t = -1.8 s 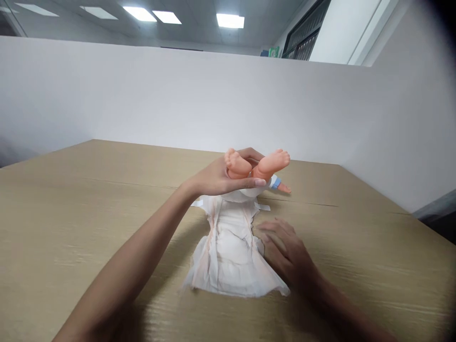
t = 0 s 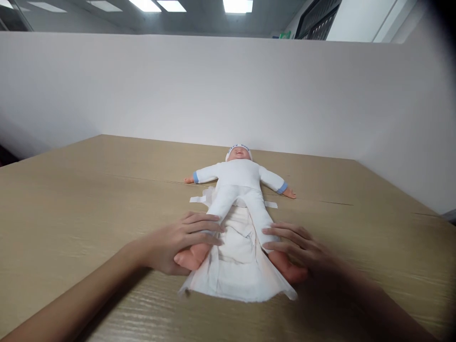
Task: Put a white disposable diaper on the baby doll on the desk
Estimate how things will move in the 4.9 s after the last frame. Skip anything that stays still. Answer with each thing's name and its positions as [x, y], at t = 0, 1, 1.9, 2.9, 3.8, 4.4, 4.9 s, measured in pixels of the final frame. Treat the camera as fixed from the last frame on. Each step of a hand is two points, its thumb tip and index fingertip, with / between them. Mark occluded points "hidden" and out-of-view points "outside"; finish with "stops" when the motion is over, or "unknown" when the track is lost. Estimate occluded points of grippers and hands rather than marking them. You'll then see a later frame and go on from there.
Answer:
white disposable diaper: [238, 249] [240, 245] [240, 189] [243, 221] [241, 225] stops
left hand: [197, 269]/[223, 247] [212, 279]/[229, 254] [232, 166]/[232, 169] [230, 197]/[233, 198] [214, 207]/[219, 199] [225, 202]/[225, 202] [222, 202]/[220, 196]
right hand: [288, 258]/[268, 249] [270, 272]/[256, 246] [254, 176]/[250, 171] [263, 202]/[259, 201] [275, 201]/[266, 203] [270, 202]/[262, 199] [270, 209]/[268, 213]

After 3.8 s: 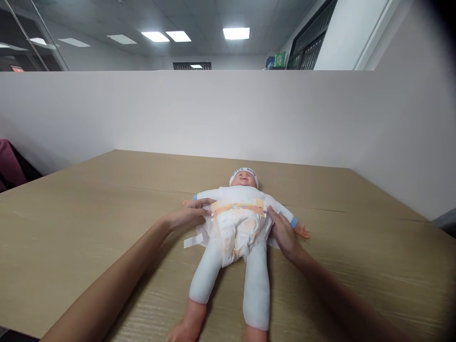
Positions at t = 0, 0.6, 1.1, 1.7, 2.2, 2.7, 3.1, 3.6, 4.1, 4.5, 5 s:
white disposable diaper: [238, 229] [238, 229] [237, 230] [237, 239] [232, 246] [235, 247] [234, 246] [236, 242] stops
left hand: [214, 213]/[219, 206] [223, 209]/[224, 209] [221, 208]/[220, 203] [264, 219]/[265, 216] [263, 232]/[265, 221] [265, 236]/[264, 220] [265, 236]/[265, 207] [255, 216]/[260, 206] [254, 216]/[261, 207] [253, 213]/[261, 208] [254, 211]/[260, 206]
right hand: [267, 208]/[261, 210] [262, 209]/[257, 206] [262, 215]/[263, 219] [279, 246]/[287, 246] [275, 249]/[283, 248] [282, 224]/[290, 235] [258, 209]/[266, 216] [260, 211]/[261, 223] [254, 212]/[256, 223] [252, 215]/[269, 224] [257, 215]/[266, 227]

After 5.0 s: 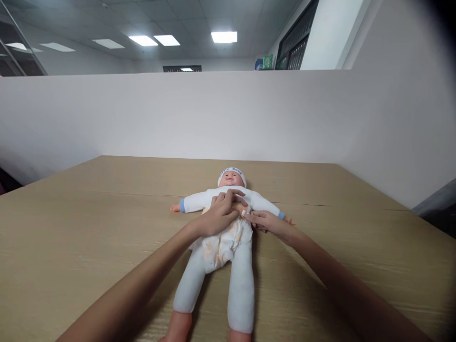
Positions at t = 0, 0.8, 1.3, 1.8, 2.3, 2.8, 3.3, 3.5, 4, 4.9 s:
left hand: [239, 211]/[245, 205] [190, 240]/[178, 239] [190, 226]/[179, 236] [192, 219]/[185, 230] [190, 217]/[190, 228] [195, 215]/[196, 224] [203, 207]/[199, 214] [207, 206]/[203, 212] [206, 206]/[202, 215] [210, 207]/[207, 215]
right hand: [243, 214]/[254, 226] [244, 205]/[255, 216] [202, 232]/[200, 236] [202, 235]/[190, 234] [206, 221]/[197, 221] [216, 212]/[208, 212] [216, 213]/[208, 210] [217, 213]/[208, 208] [216, 214]/[209, 209] [215, 213]/[207, 204]

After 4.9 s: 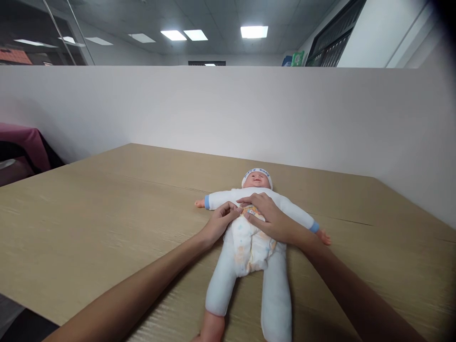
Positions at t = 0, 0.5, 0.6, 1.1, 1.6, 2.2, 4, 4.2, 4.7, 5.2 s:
baby doll in white outfit: [254, 195] [254, 195] [254, 195] [254, 195] [254, 195] [256, 199] [266, 211] stops
white disposable diaper: [252, 241] [252, 242] [252, 242] [252, 242] [257, 239] [260, 242] [265, 254] [265, 254] [265, 245] [265, 249]
left hand: [243, 208]/[236, 215] [245, 211]/[235, 213] [244, 211]/[236, 214] [242, 213]/[245, 213] [244, 275]/[240, 265] [234, 271]/[240, 258] [242, 255]/[240, 262] [247, 253]/[246, 254] [253, 231]/[245, 241] [245, 243]/[243, 250]
right hand: [247, 215]/[237, 204] [245, 214]/[236, 204] [245, 213]/[236, 204] [248, 212]/[239, 206] [268, 313]/[263, 314] [265, 275]/[271, 276] [287, 265]/[279, 264] [281, 262]/[273, 266] [278, 237]/[266, 238] [278, 241]/[266, 238]

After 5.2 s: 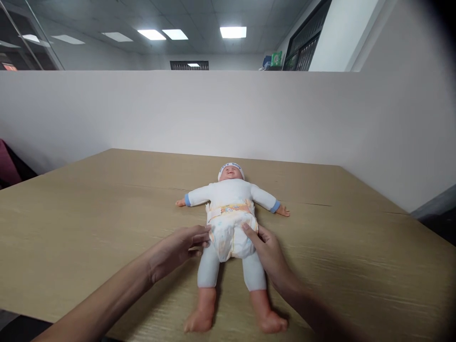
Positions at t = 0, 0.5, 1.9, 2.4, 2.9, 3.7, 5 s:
left hand: [213, 227]/[215, 235] [219, 224]/[222, 226] [220, 236]/[224, 231] [224, 255]/[227, 246] [222, 276]/[226, 246] [218, 271]/[228, 246] [222, 253]/[227, 237]
right hand: [244, 224]/[238, 224] [243, 229]/[236, 227] [244, 239]/[237, 231] [241, 261]/[240, 251] [238, 272]/[237, 254] [233, 268]/[238, 260] [238, 251]/[235, 238]

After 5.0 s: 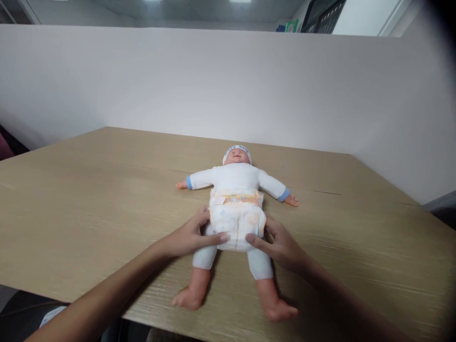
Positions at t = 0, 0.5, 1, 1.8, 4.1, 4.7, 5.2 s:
left hand: [228, 238]/[232, 221] [223, 239]/[235, 230] [220, 246]/[234, 232] [218, 248]/[233, 228] unknown
right hand: [245, 237]/[241, 223] [245, 237]/[239, 228] [244, 246]/[238, 231] [249, 263]/[241, 234] [268, 250]/[250, 226] [271, 204]/[270, 216] [267, 211]/[267, 217]

